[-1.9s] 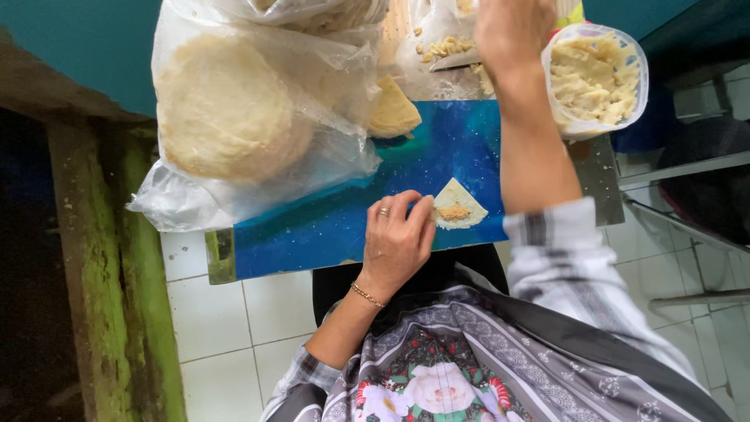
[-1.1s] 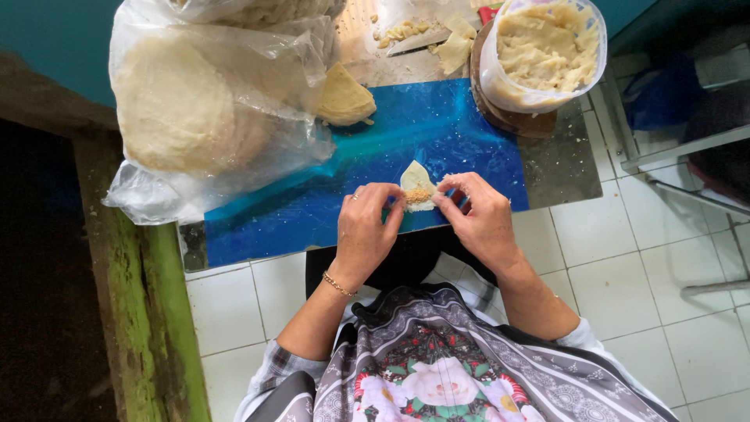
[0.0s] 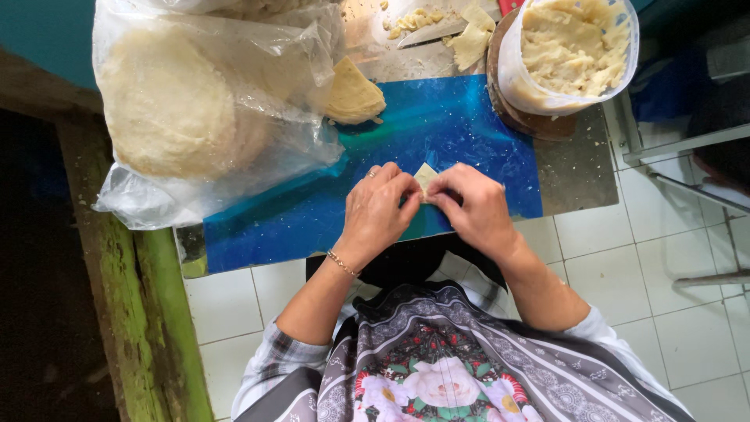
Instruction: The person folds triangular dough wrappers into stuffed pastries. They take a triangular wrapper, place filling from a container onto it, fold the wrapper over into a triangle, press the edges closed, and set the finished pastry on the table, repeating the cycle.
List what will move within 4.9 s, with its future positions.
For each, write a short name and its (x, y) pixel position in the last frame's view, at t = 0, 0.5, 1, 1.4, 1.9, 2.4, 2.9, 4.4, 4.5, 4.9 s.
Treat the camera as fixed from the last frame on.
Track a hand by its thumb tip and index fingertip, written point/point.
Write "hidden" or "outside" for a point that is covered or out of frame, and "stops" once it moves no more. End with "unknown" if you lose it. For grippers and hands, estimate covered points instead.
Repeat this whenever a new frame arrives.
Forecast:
left hand: (417, 195)/(413, 192) (426, 205)/(425, 201) (425, 202)/(427, 192) (424, 199)/(429, 195) (424, 198)/(428, 192) (424, 194)/(423, 193) (416, 192)/(418, 185) (401, 174)/(408, 167) stops
right hand: (433, 196)/(432, 190) (436, 196)/(441, 191) (435, 191)/(437, 187) (538, 101)/(547, 91) (460, 180)/(436, 160) (461, 178)/(431, 170) (441, 189)/(439, 178) unknown

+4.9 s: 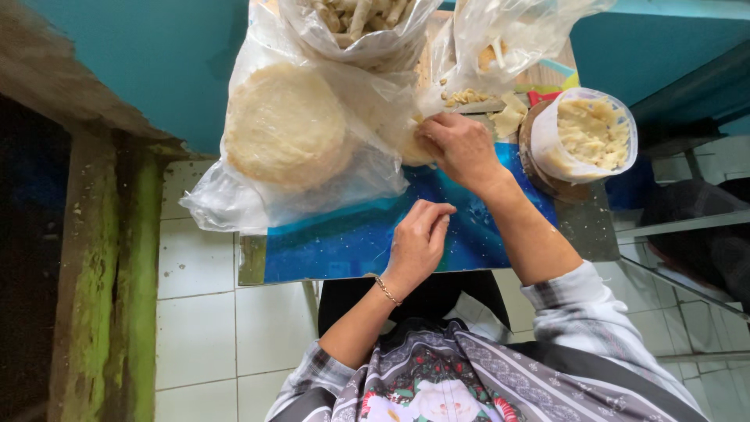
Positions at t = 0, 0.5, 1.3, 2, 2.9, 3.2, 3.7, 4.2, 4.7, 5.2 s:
triangular dough wrapper: hidden (420, 118) (453, 242) (428, 248) (465, 211) (458, 193) (466, 195) stops
triangular dough wrapper: hidden hidden (469, 244) (459, 173) (465, 169) stops
left hand: (445, 217)/(451, 211) (417, 173)/(420, 148) (452, 256)/(451, 248) (420, 269)/(421, 265) (452, 222)/(442, 224) (443, 205)/(435, 196) (435, 208)/(444, 194) stops
right hand: (420, 139)/(422, 130) (426, 110)/(423, 108) (471, 237)/(462, 235) (463, 194)/(469, 177) (466, 210)/(474, 203) (458, 196)/(469, 185) (575, 179)/(585, 173) (573, 177)/(601, 160) (483, 197)/(458, 177) (458, 192)/(452, 160)

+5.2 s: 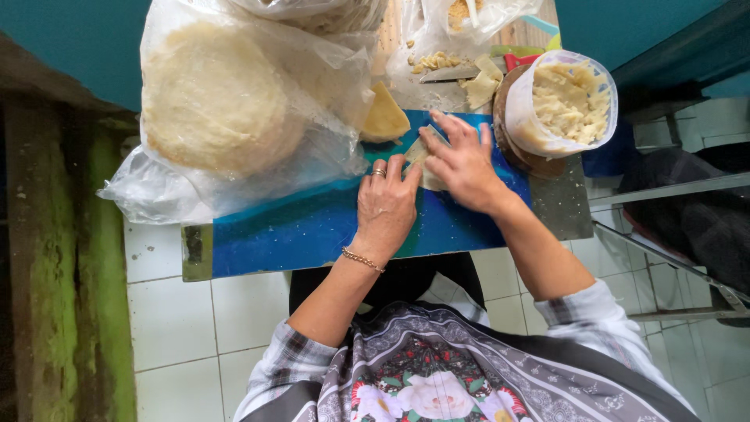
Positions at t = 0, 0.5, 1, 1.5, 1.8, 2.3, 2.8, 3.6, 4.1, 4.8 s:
small white plastic spoon: (471, 12) (471, 12) (471, 12) (471, 12) hidden hidden hidden hidden (465, 128) (440, 169)
right hand: (428, 168)/(421, 133) (427, 191)/(425, 155) (483, 132)/(498, 92) (511, 80)/(514, 63) (475, 7)/outside outside outside outside (487, 130)/(484, 132) (469, 183)/(457, 166)

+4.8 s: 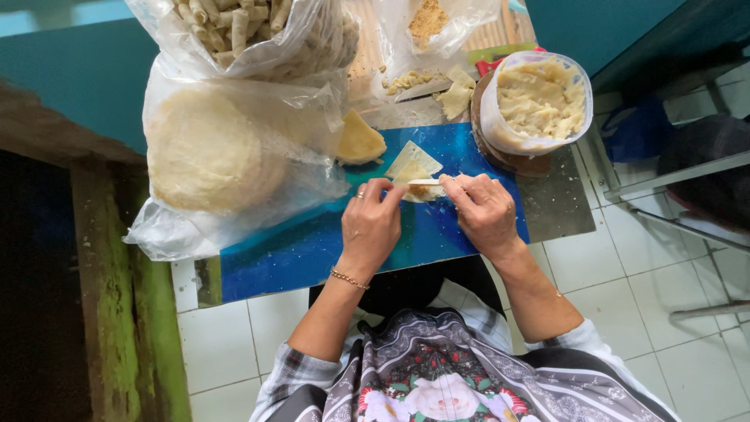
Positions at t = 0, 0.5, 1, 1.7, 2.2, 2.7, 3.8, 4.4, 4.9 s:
triangular dough wrapper: (420, 189) (420, 189) (420, 189) (416, 187) (414, 177) (424, 217) (430, 223) (428, 219) (367, 167)
small white plastic spoon: (424, 182) (449, 43) (428, 32) stops
left hand: (394, 202)/(403, 186) (394, 196)/(390, 196) (400, 192)/(395, 193) (400, 200)/(409, 187) (399, 178)/(400, 172) (415, 236)/(416, 226) (427, 225)/(419, 224) (424, 226)/(426, 211) (352, 181)/(348, 181)
right hand: (458, 191)/(442, 177) (478, 50)/(472, 41) (448, 179)/(457, 174) (422, 205)/(426, 181) (434, 195)/(423, 186) (430, 230)/(432, 227) (434, 237)/(439, 232) (434, 235)/(435, 208) (432, 170)/(433, 163)

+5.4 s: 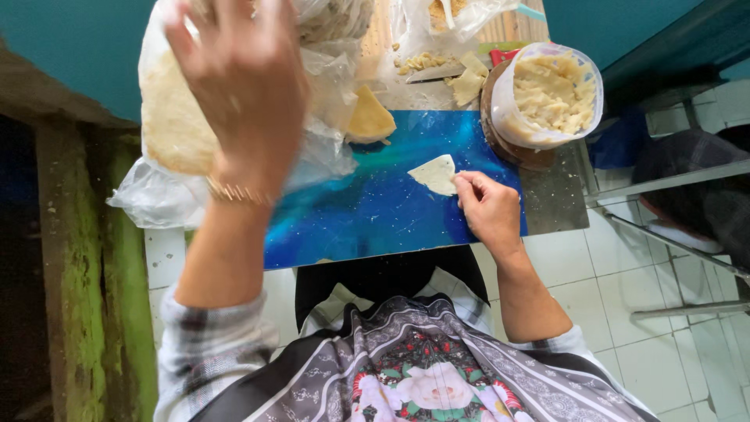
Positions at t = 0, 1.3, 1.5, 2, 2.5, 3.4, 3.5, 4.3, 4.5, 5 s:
triangular dough wrapper: (436, 175) (429, 198) (434, 196) stops
small white plastic spoon: (448, 13) (448, 13) (448, 13) (448, 13) (453, 53) (462, 127) (454, 166) (450, 200) (459, 174) (444, 2)
left hand: (273, 29)/(276, 8) (418, 234)/(421, 212) (418, 236)/(421, 213) (419, 237)/(420, 214) (420, 234)/(418, 216) (407, 224)/(411, 210) (407, 220)/(412, 204) (400, 207)/(410, 193) (404, 203)/(406, 193) (414, 205)/(407, 199)
right hand: (459, 181)/(458, 178) (456, 206)/(440, 180) (474, 188)/(455, 167) (486, 57)/(475, 37) outside/(473, 0) (493, 140)/(483, 128) (485, 178)/(474, 163) (478, 213)/(467, 195) (484, 187)/(474, 171) outside

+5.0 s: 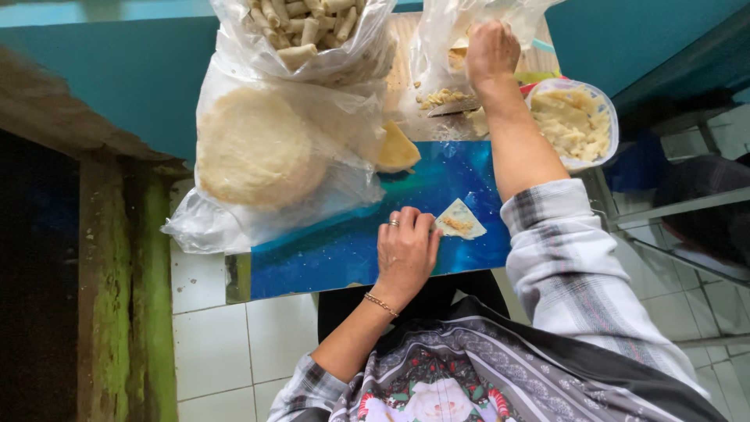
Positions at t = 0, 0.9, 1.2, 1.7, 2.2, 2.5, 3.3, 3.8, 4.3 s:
small white plastic spoon: (461, 45) (472, 57) (472, 57) hidden hidden hidden hidden hidden hidden
left hand: (438, 231)/(432, 225) (442, 237)/(443, 223) (441, 240)/(444, 228) (445, 244)/(446, 233) (444, 235)/(445, 231) (446, 245)/(447, 243) (451, 236)/(444, 236) (450, 237)/(449, 235) (448, 229)/(450, 227)
right hand: (479, 21)/(478, 27) (472, 237)/(482, 217) (472, 232)/(481, 214) (475, 233)/(480, 227) (457, 243)/(459, 226) (459, 249)/(463, 245) (459, 237)/(464, 232) (460, 233)/(465, 226) (469, 234)/(465, 219)

